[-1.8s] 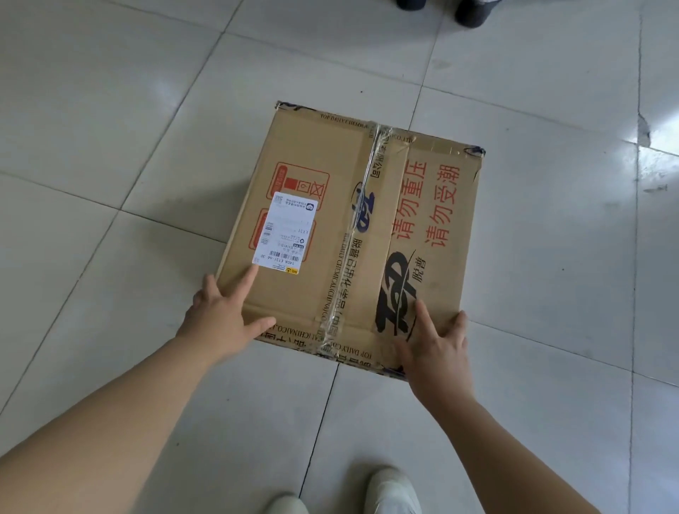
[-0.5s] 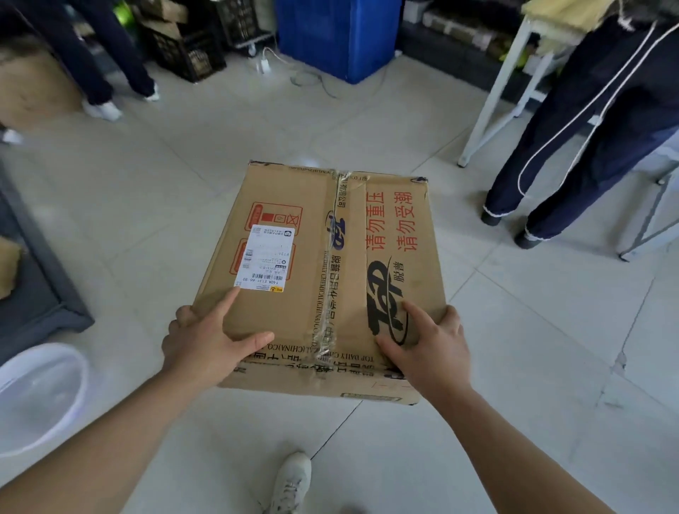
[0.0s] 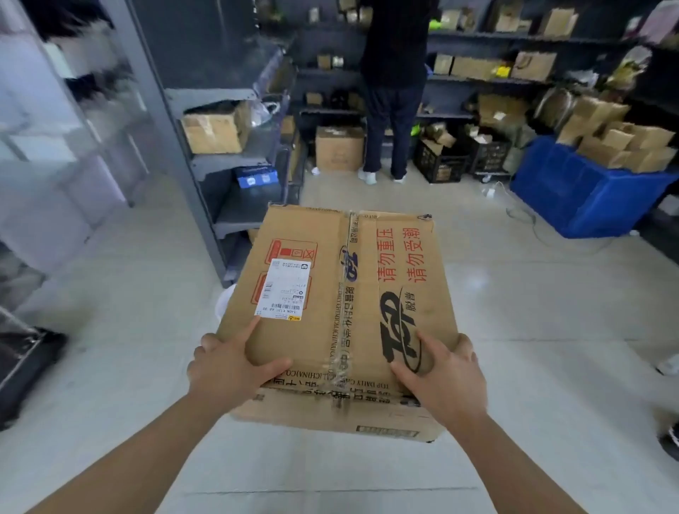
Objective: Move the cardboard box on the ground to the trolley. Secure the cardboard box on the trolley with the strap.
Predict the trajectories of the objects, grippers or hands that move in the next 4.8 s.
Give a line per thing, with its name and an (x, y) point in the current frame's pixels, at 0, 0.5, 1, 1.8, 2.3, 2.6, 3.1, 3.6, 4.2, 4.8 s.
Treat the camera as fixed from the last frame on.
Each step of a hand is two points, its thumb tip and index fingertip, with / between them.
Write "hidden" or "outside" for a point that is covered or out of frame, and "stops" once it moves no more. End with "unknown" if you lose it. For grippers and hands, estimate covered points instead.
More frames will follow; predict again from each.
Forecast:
taped cardboard box with TOP logo: (342, 302) outside outside hidden hidden hidden hidden hidden hidden hidden
left hand: (291, 355)/(255, 309) outside unknown
right hand: (392, 359)/(415, 327) outside/(21, 364) unknown

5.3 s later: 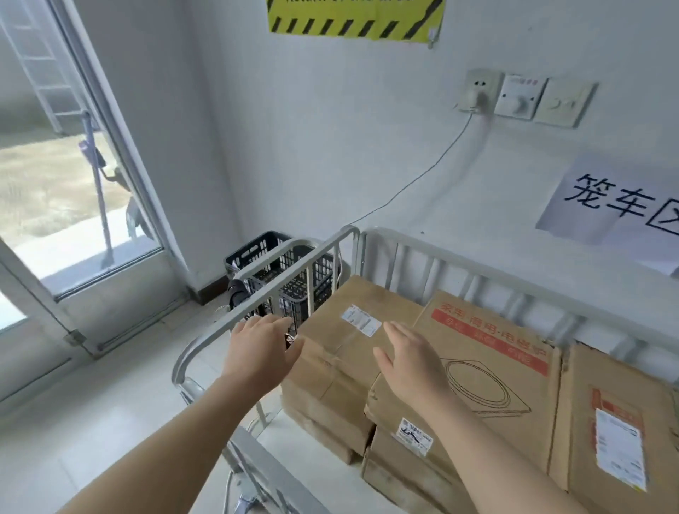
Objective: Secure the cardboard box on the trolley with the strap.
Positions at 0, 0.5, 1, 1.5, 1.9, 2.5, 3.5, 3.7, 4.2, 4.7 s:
black strap with metal hooks: (242, 300) (242, 300) (248, 314) (233, 274) (237, 216) (293, 182) (483, 256) (472, 295) (426, 352) (427, 358)
black strap with metal hooks: hidden hidden (277, 358) (265, 344) (270, 310) (298, 272) (356, 319) (348, 342) (318, 354) (327, 361)
left hand: (304, 336)/(293, 334) (206, 289)/(200, 284) (231, 302)/(229, 283) (219, 256)/(219, 253) (208, 196)/(212, 189) (207, 172)/(210, 167) (373, 239)/(369, 248) (367, 264)/(364, 269) (339, 295)/(330, 302) (336, 313)/(338, 315)
right hand: (378, 344)/(385, 321) (269, 290)/(277, 275) (256, 288)/(254, 284) (255, 281)/(253, 273) (224, 232)/(226, 229) (280, 173)/(279, 170) (506, 257)/(505, 252) (482, 292)/(480, 287) (430, 297)/(436, 303) (444, 300)/(436, 303)

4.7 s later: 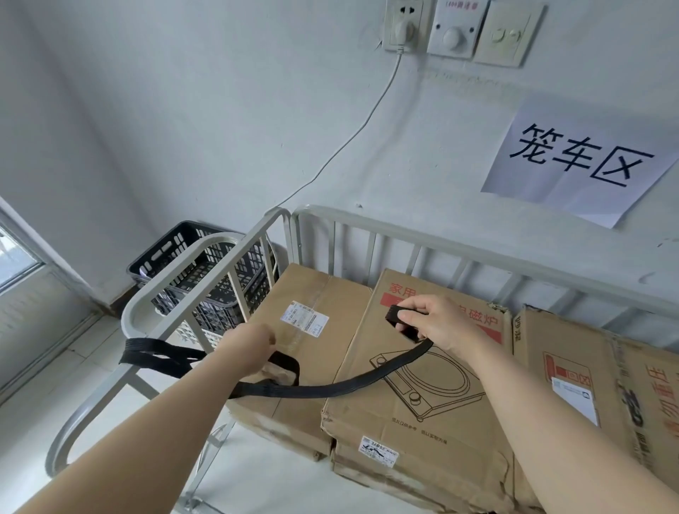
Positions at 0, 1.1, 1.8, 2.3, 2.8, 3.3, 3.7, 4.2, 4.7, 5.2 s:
black strap with metal hooks: (387, 369) (370, 322) (327, 273) (317, 272) (351, 291) (455, 363) (479, 401) (516, 414) (660, 461) (632, 446)
black strap with metal hooks: (281, 361) (189, 380) (189, 380) (189, 380) (189, 380) (189, 380) (189, 380) (189, 380) outside outside
left hand: (271, 342)/(274, 340) (293, 274)/(296, 283) (288, 245)/(294, 246) (278, 244)/(282, 244) (321, 266)/(322, 268) (457, 394)/(447, 410) (357, 453)/(345, 486) (358, 495)/outside outside (477, 462)/(468, 499)
right hand: (401, 314)/(391, 319) (364, 286)/(356, 291) (333, 272)/(329, 277) (323, 270)/(317, 273) (358, 289)/(365, 304) (484, 375)/(495, 403) (508, 412)/(522, 448) (544, 422)/(578, 463) outside (648, 441)/outside

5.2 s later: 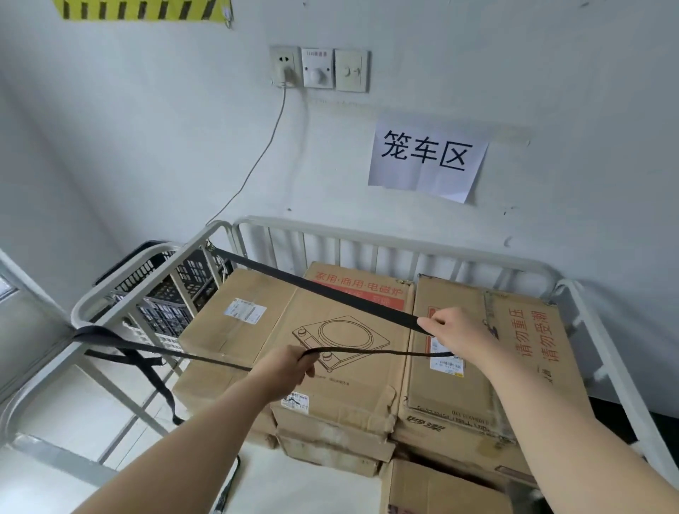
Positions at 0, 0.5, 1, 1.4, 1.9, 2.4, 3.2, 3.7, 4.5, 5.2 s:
black strap with metal hooks: (408, 321) (514, 329) (567, 333) (538, 330) (472, 335) (428, 341) (341, 330) (342, 339) (368, 326) (267, 325)
black strap with metal hooks: (149, 371) (290, 413) (342, 410) (363, 406) (317, 420) (281, 418) (186, 395) (193, 372) stops
left hand: (316, 350)/(310, 376) (488, 382)/(485, 405) (461, 386)/(466, 402) (472, 403)/(473, 411) (386, 433)/(393, 439) (357, 435)/(362, 444) (293, 430)/(290, 451) (286, 391)/(291, 399) (300, 349)/(300, 348) (226, 297)/(224, 306)
right hand: (420, 317)/(443, 336) (522, 325)/(558, 343) (581, 329)/(609, 353) (552, 326)/(582, 347) (491, 333)/(508, 351) (440, 337)/(461, 355) (354, 322)/(365, 338) (358, 346)/(352, 331) (391, 327)/(381, 334) (260, 299)/(265, 296)

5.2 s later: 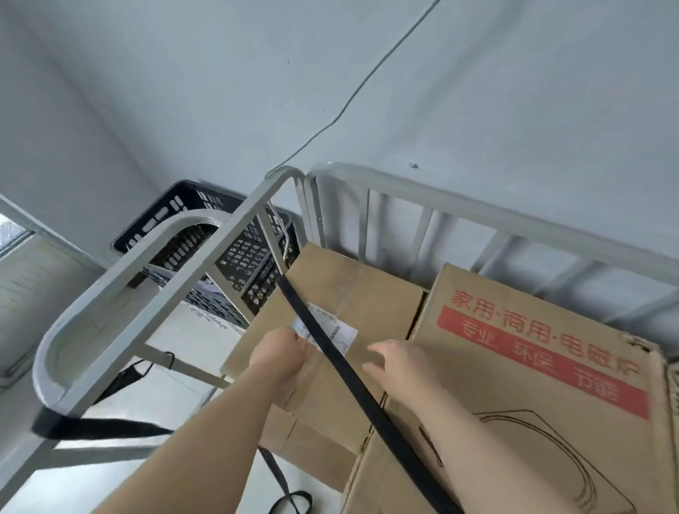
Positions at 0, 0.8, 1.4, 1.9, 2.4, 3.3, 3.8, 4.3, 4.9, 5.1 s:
black strap with metal hooks: (377, 419) (357, 334) (412, 328) outside outside outside outside outside outside outside
left hand: (299, 337)/(295, 349) (295, 261)/(300, 263) (308, 258)/(309, 254) (573, 408)/(567, 416) outside unknown
right hand: (364, 362)/(367, 345) (369, 344)/(375, 347) (436, 346)/(441, 362) outside unknown

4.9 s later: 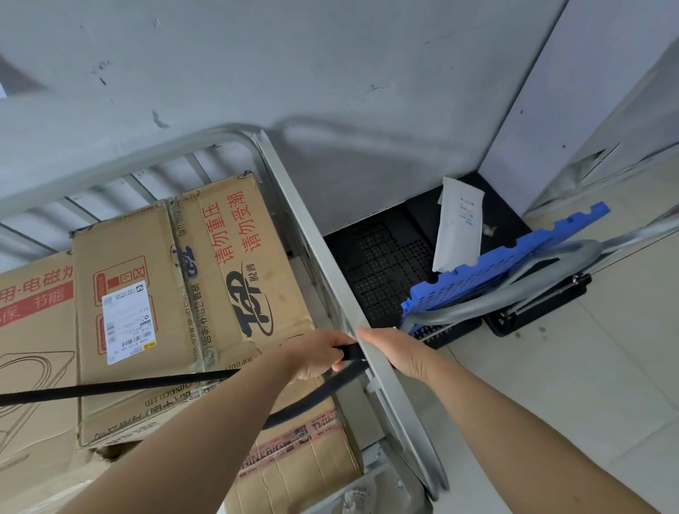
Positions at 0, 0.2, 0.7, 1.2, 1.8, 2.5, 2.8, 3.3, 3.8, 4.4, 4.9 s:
black strap with metal hooks: (202, 377) (202, 377) (213, 390) (227, 388) (187, 415) outside outside outside outside outside outside
left hand: (332, 355)/(356, 360) (338, 347)/(348, 357) (313, 367)/(325, 368) (361, 441)/(371, 407) (286, 442)/(267, 479) outside outside outside outside outside outside
right hand: (354, 322)/(349, 342) (383, 325)/(392, 351) (396, 388)/(424, 399) (390, 394)/(395, 398) (380, 401)/(397, 415) outside outside outside outside outside outside

